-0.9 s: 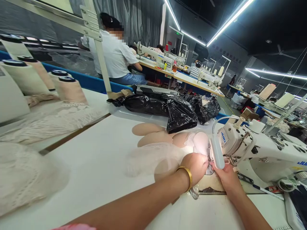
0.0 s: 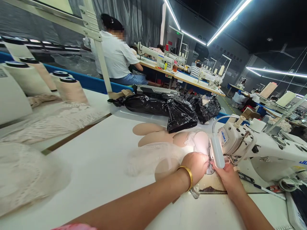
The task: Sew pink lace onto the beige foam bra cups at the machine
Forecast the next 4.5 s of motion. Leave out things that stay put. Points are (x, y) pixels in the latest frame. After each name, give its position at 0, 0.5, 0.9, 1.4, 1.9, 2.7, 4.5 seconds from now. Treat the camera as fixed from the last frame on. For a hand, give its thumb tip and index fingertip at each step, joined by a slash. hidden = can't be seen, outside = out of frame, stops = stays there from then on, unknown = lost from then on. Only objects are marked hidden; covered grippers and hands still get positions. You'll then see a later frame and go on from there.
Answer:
beige foam bra cup with pink lace: (201, 144) (202, 143) (202, 143) (203, 142) (203, 142) (203, 142) (199, 173)
left hand: (206, 162)/(204, 169) (205, 163)/(204, 169) (205, 163)/(205, 169) (205, 164)/(204, 169) (205, 163)/(204, 169) (205, 161)/(204, 168) outside
right hand: (211, 162)/(210, 166) (211, 162)/(210, 165) (210, 162)/(209, 164) (211, 163)/(210, 166) (214, 162)/(215, 167) (209, 163)/(210, 167) (231, 184)/(230, 187)

